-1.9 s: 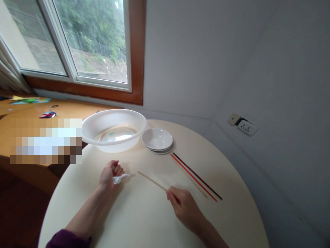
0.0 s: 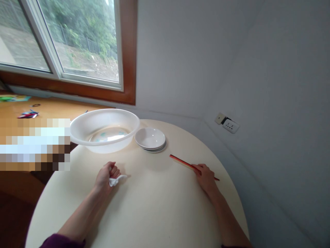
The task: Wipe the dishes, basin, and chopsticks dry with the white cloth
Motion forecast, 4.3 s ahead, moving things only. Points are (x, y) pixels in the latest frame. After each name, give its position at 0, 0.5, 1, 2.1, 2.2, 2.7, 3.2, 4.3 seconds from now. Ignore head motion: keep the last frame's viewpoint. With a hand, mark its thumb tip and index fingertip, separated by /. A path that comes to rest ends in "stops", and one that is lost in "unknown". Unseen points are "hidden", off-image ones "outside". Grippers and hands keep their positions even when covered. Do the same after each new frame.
white cloth: (116, 180) (115, 181) (116, 181) (153, 180) (154, 178) (182, 185) hidden (205, 189)
left hand: (117, 163)/(110, 169) (118, 163)/(109, 169) (118, 162)/(109, 168) (152, 181)/(151, 173) (151, 180)/(150, 173) (146, 174)/(143, 175) (139, 167)/(131, 178) (118, 205)/(125, 183)
right hand: (196, 169)/(192, 165) (199, 170)/(193, 164) (199, 171)/(192, 165) (156, 178)/(154, 179) (158, 176)/(155, 178) (182, 178)/(180, 178) unknown

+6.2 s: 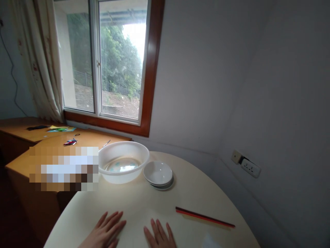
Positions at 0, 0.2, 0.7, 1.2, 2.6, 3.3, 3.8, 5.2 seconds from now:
stack of small white dishes: (158, 173) (158, 173) (158, 173) (158, 173) (158, 173) (157, 172) (157, 171) (194, 175)
left hand: (114, 240)/(126, 222) (114, 240)/(126, 221) (117, 235)/(126, 222) (115, 237)/(126, 221) (144, 204)/(144, 191) (151, 197)/(154, 186) (150, 195)/(154, 185) (150, 195)/(153, 182)
right hand: outside/(142, 228) outside/(142, 228) outside/(143, 228) outside/(143, 228) (159, 217)/(159, 197) (159, 183)/(163, 180) (159, 182)/(160, 182) (189, 183)/(192, 187)

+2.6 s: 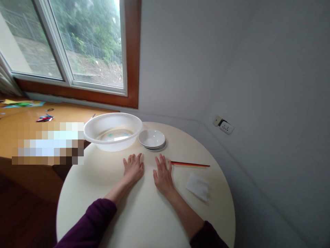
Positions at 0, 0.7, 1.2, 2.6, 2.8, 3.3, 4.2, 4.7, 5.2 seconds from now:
stack of small white dishes: (152, 138) (151, 138) (151, 137) (184, 137) (184, 138) stops
left hand: (142, 163)/(141, 154) (147, 158)/(149, 150) stops
right hand: (156, 170)/(155, 156) (154, 147)/(157, 144) (153, 146)/(155, 146) (179, 143)/(182, 146) (180, 144)/(182, 147) (180, 146)/(182, 147) (180, 149)/(183, 147) (178, 146)/(185, 140) (151, 153)/(149, 147)

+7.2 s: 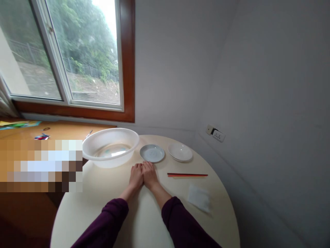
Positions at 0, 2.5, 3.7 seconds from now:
left hand: (143, 168)/(144, 168) (141, 179)/(144, 174) (141, 179)/(143, 176)

